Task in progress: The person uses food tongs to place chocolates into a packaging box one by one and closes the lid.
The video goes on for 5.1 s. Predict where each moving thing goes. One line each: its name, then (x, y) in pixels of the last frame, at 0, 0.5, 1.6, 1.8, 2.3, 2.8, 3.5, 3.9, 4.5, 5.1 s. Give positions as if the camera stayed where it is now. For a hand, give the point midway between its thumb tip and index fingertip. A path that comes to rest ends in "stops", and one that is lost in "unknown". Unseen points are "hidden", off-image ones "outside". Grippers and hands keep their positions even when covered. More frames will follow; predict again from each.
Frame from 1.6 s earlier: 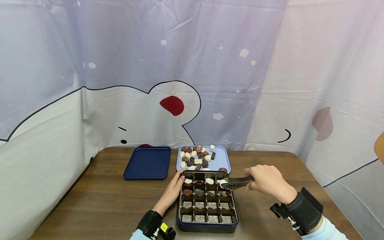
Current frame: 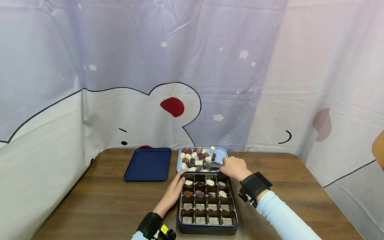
black food tongs: (215, 165) (212, 164) (214, 165) (208, 173) (200, 198) (199, 195) (218, 166) (217, 161) (216, 161) (220, 159)
dark oval chocolate: (206, 165) (205, 165) (203, 165) (198, 175) (190, 199) (188, 205) stops
right hand: (225, 169) (222, 169) (222, 171) (218, 179) (210, 196) (210, 196) (228, 170) (226, 165) stops

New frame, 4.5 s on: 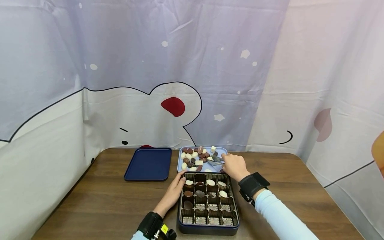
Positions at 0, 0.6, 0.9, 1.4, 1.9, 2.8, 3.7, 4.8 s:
black food tongs: (217, 161) (221, 159) (217, 162) (211, 185) (209, 195) (215, 171) (224, 157) (225, 164)
white heart-shaped chocolate: (210, 159) (213, 158) (209, 162) (202, 186) (201, 206) stops
right hand: (227, 164) (229, 164) (227, 168) (223, 190) (219, 200) (226, 177) (233, 160) (234, 171)

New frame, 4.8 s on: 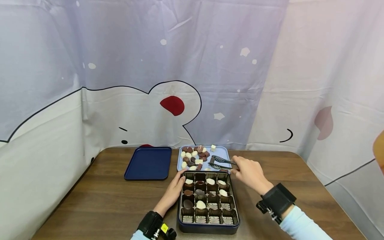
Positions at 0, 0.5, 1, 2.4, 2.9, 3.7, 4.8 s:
black food tongs: (224, 163) (225, 186) (230, 199) (209, 162) (204, 159) (204, 161) (211, 160)
dark rectangular chocolate: (212, 161) (212, 184) (215, 205) stops
right hand: (234, 170) (237, 193) (242, 205) (219, 165) (210, 159) (212, 160) (219, 164)

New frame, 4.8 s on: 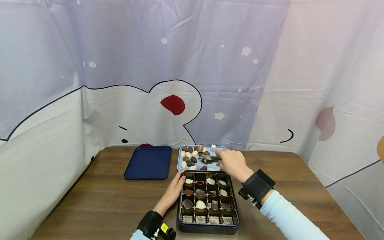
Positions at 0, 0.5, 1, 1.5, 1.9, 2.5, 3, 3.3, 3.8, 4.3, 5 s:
black food tongs: (211, 159) (225, 173) (236, 188) (234, 180) (226, 162) (224, 148) (220, 147) (220, 147) (216, 151) (205, 182) (200, 211)
white rectangular chocolate: (204, 159) (214, 177) (226, 196) (227, 205) stops
white square chocolate: (214, 147) (214, 147) (214, 147) (214, 147) (214, 147) (214, 147) (214, 147) (214, 145) (207, 151) (193, 182) (188, 212)
right hand: (219, 163) (235, 177) (249, 191) (246, 185) (237, 169) (233, 149) (228, 149) (228, 148) (225, 156) (217, 188) (215, 213)

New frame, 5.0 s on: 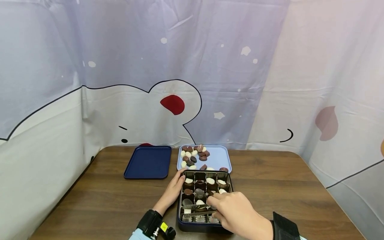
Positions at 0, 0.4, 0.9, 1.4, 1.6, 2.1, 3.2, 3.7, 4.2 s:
black food tongs: (200, 211) (199, 207) (214, 175) (236, 165) (236, 168) (233, 168) (225, 171) (212, 201) (212, 204)
brown oval chocolate: (224, 169) (224, 169) (224, 169) (224, 169) (224, 169) (224, 168) (214, 171) (202, 202) (200, 218)
right hand: (214, 213) (212, 209) (223, 180) (244, 171) (244, 174) (242, 174) (234, 178) (224, 206) (224, 208)

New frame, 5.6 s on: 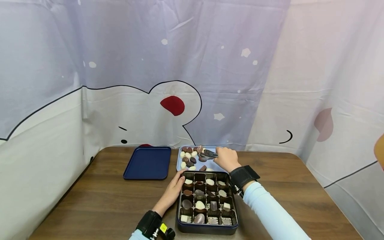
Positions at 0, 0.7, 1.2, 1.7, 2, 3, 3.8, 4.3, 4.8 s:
black food tongs: (209, 155) (211, 153) (215, 156) (230, 170) (233, 185) (229, 203) (224, 155) (218, 154) (215, 155)
brown rectangular chocolate: (202, 155) (202, 154) (202, 156) (212, 170) (212, 188) (213, 219) stops
right hand: (217, 159) (219, 158) (223, 161) (239, 175) (244, 191) (243, 209) (232, 160) (224, 156) (222, 158)

